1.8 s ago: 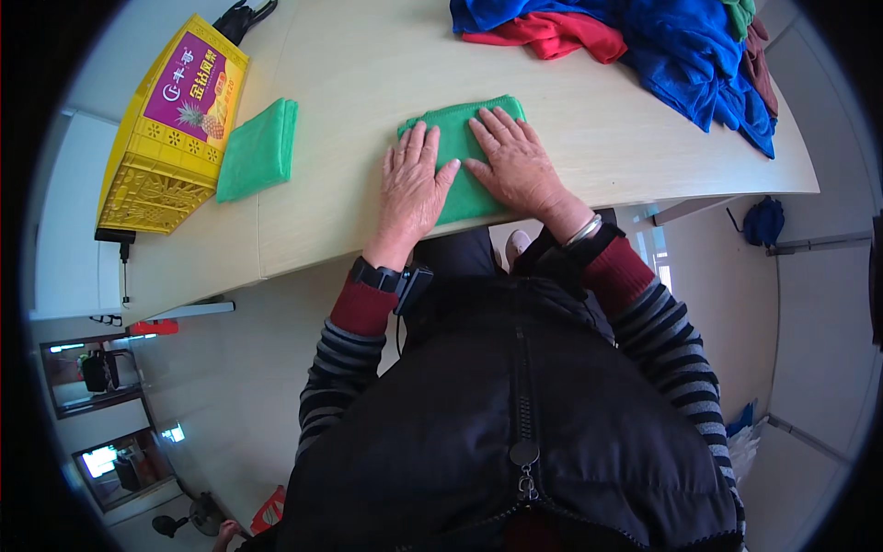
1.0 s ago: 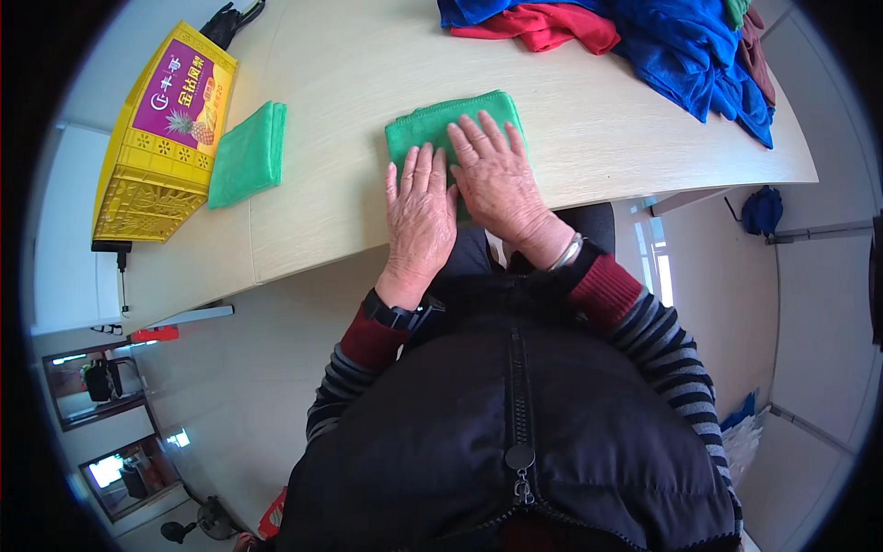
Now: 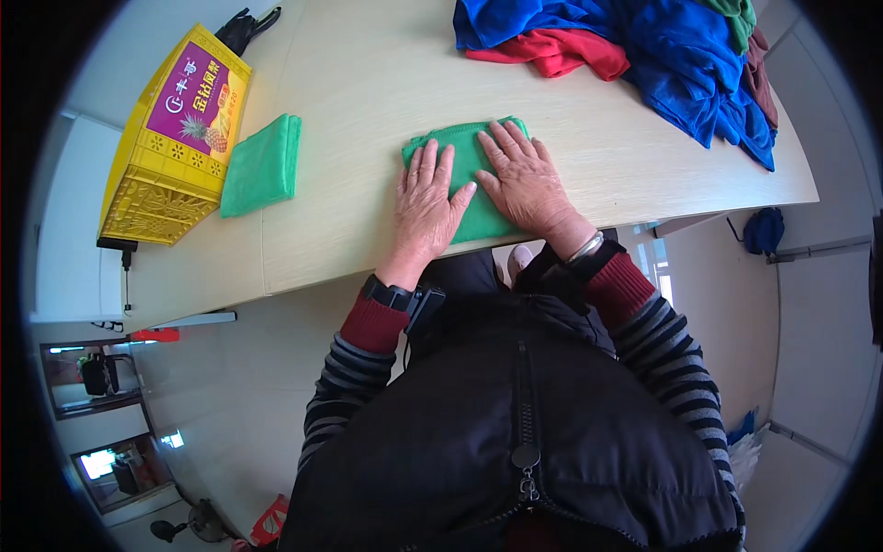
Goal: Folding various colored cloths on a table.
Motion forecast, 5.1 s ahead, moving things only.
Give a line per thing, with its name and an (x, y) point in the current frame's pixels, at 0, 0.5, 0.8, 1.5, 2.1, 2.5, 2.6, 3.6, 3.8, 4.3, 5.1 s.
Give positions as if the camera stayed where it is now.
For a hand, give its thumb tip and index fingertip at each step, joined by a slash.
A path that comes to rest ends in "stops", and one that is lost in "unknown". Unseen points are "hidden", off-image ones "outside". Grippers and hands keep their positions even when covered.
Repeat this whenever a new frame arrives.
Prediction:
folded green cloth: (468, 182) (466, 180) (467, 177) (457, 173) (458, 176) (458, 176) (458, 176) (272, 218) (219, 152) (252, 159) (242, 169)
blue cloth: (508, 19) (508, 19) (508, 19) (508, 19) (508, 19) (508, 19) (508, 19) (508, 19) (508, 19) (508, 19) (520, 6)
left hand: (470, 187)/(445, 148) (486, 230)/(467, 179) (455, 227)/(461, 183) (451, 199)/(430, 161) (450, 191)/(424, 155) (452, 191)/(425, 154) (450, 194)/(421, 157) (231, 227)/(240, 213) (192, 173)/(200, 162) (234, 181)/(243, 175) (290, 216)/(296, 217)
right hand: (479, 175)/(482, 134) (473, 171)/(473, 129) (480, 175)/(484, 136) (450, 171)/(447, 134) (436, 171)/(428, 135) (472, 144)/(478, 109) (476, 153)/(482, 115) (482, 200)/(480, 160) (489, 201)/(487, 163) (490, 197)/(485, 167) (575, 19)/(584, 12)

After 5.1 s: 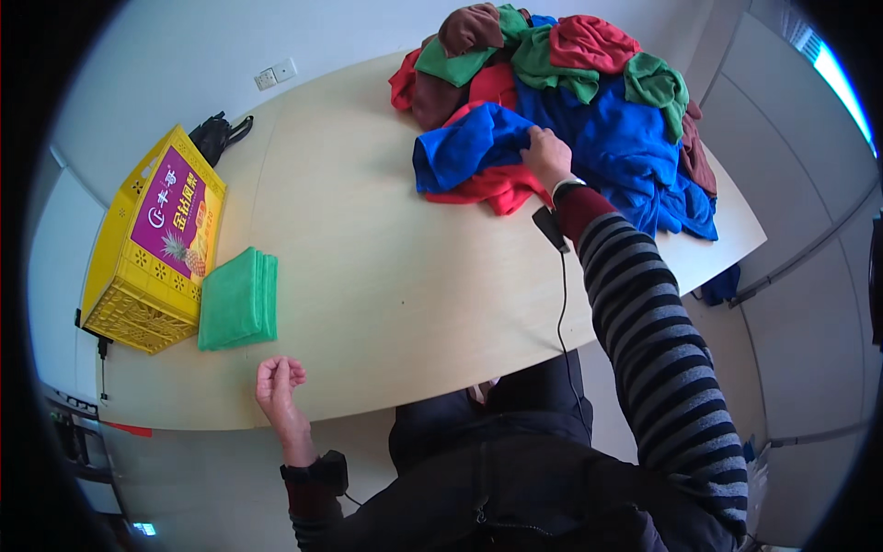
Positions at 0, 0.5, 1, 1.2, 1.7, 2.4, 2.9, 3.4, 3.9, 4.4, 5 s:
blue cloth: (475, 144) (459, 141) (438, 257) (439, 244) (328, 293) (408, 317) (407, 306) (406, 306) (419, 300) stops
left hand: (280, 360)/(285, 361) (335, 283)/(326, 272) (402, 292)/(398, 278) (334, 276)/(332, 272) (186, 233)/(188, 223) (358, 299)/(347, 290) (337, 341)/(334, 342) (337, 373)/(328, 362) (344, 362)/(317, 342) (370, 352)/(341, 324) (370, 299)/(345, 273)
right hand: (524, 146)/(531, 137) (470, 89)/(467, 84) (450, 142)/(438, 141) (500, 140)/(486, 134) (513, 251)/(502, 261) (528, 355)/(522, 358) (458, 340)/(443, 309) (450, 333)/(446, 293) (441, 322)/(431, 293) (452, 314)/(439, 274) (412, 277)/(407, 242)

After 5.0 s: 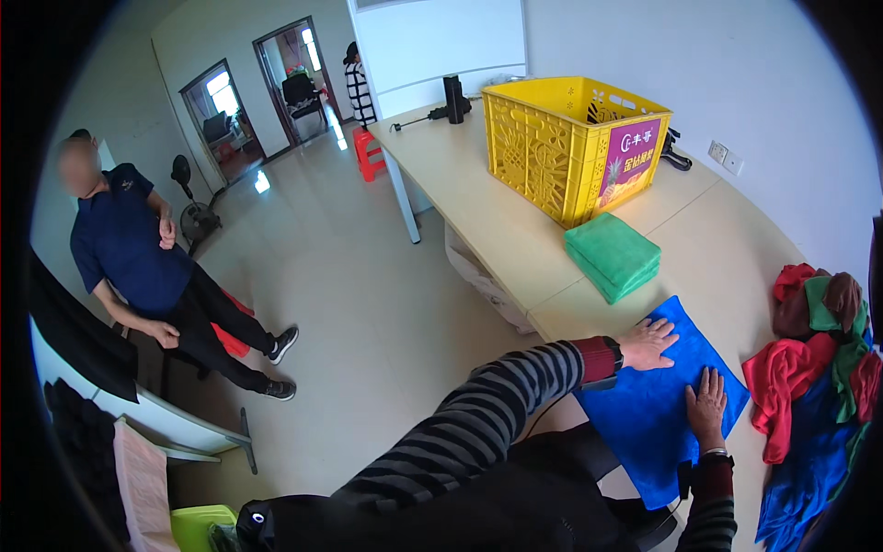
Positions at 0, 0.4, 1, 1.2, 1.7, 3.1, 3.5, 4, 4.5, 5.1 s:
right hand: (691, 390)/(710, 370) (716, 400)/(736, 387) (720, 394)/(739, 381) (724, 395)/(744, 383) (683, 418)/(707, 397) (692, 447)/(710, 427) (710, 399)/(731, 383) (712, 435)/(737, 419) (682, 471)/(703, 451) (698, 383)/(709, 372)

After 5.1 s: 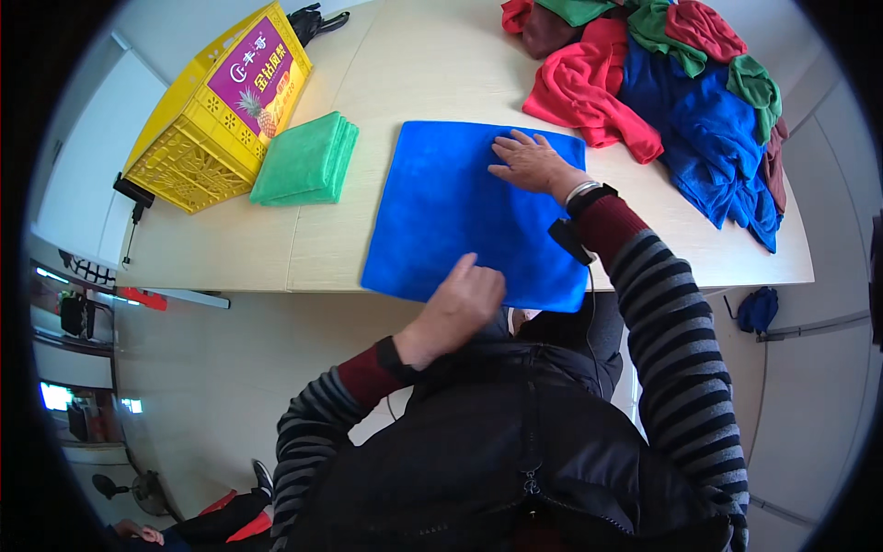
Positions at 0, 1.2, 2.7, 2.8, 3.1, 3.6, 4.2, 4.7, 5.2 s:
left hand: (486, 297)/(497, 276) (387, 278)/(383, 268) (393, 192)/(383, 204) (389, 186)/(379, 199) (392, 201)/(378, 210) (390, 204)/(377, 215) (390, 209)/(376, 216) (390, 216)/(374, 227) (389, 225)/(372, 229)
right hand: (491, 169)/(495, 149) (602, 263)/(593, 247) (582, 190)/(587, 202) (585, 187)/(588, 200) (583, 194)/(595, 205) (588, 186)/(595, 200) (593, 186)/(597, 198) (582, 196)/(593, 205) (594, 209)/(604, 216)

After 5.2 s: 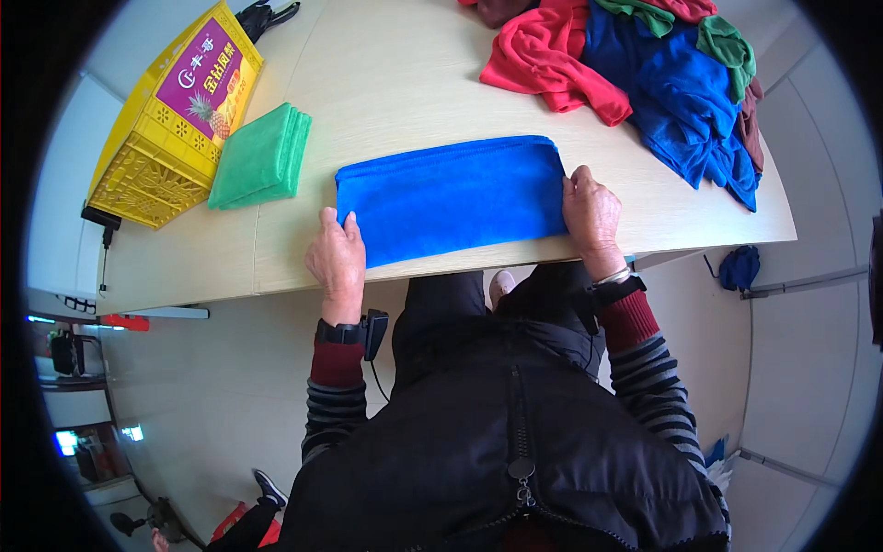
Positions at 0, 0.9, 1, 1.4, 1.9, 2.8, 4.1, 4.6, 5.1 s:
blue cloth: (453, 199) (455, 196) (455, 196) (455, 196) (455, 196) (455, 196) (456, 198) (470, 203) (470, 203)
left hand: (351, 214)/(335, 221) (392, 214)/(365, 184) (398, 208)/(370, 177) (432, 206)/(414, 170) (439, 208)/(421, 173) (403, 220)/(388, 187) (443, 241)/(428, 195) (441, 228)/(434, 181) (413, 209)/(391, 172)
right hand: (564, 179)/(576, 185) (521, 176)/(537, 142) (519, 175)/(536, 138) unknown

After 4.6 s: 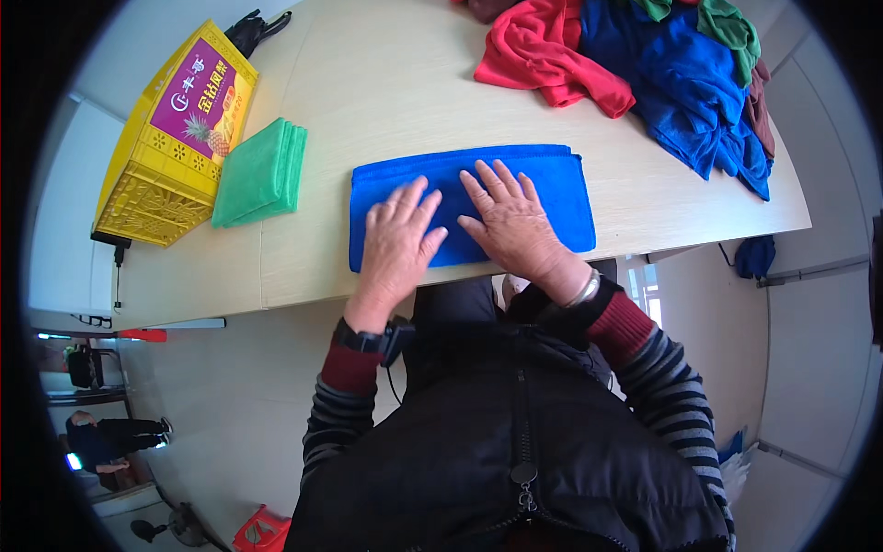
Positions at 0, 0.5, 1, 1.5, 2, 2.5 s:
left hand: (442, 235)/(433, 187) (415, 216)/(391, 179) (402, 240)/(371, 206) (410, 242)/(387, 210) (505, 459)/(592, 423) unknown

